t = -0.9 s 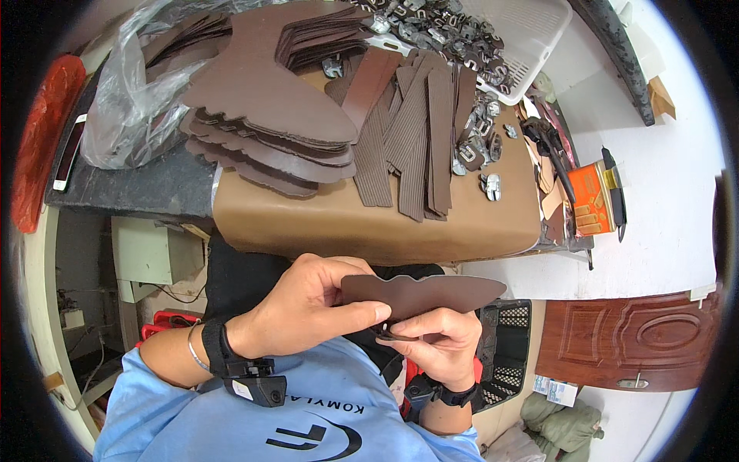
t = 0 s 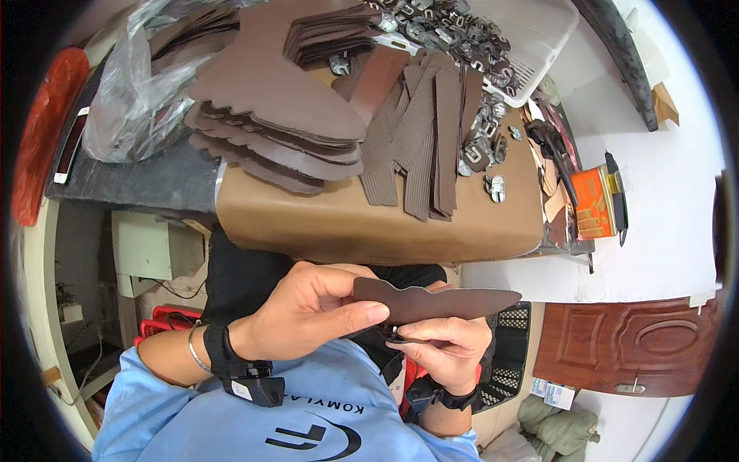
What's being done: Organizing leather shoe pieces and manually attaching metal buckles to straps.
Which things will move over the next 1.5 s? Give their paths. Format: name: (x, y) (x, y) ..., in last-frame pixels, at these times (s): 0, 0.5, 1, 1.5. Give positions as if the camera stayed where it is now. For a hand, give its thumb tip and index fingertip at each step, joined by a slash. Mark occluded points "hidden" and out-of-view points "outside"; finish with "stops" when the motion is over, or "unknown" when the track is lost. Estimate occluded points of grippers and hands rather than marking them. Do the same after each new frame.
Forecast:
brown scalloped leather shoe piece: (434, 303) (433, 304) (430, 287) (428, 284)
small brown leather tab with metal buckle: (402, 337) (406, 330) (411, 312) (408, 311)
left hand: (379, 315)/(386, 312) (385, 317)/(390, 313) (393, 323)/(393, 287) (388, 328)/(396, 298)
right hand: (388, 346)/(401, 331) (383, 338)/(400, 322) (390, 328)/(423, 303) (385, 331)/(425, 302)

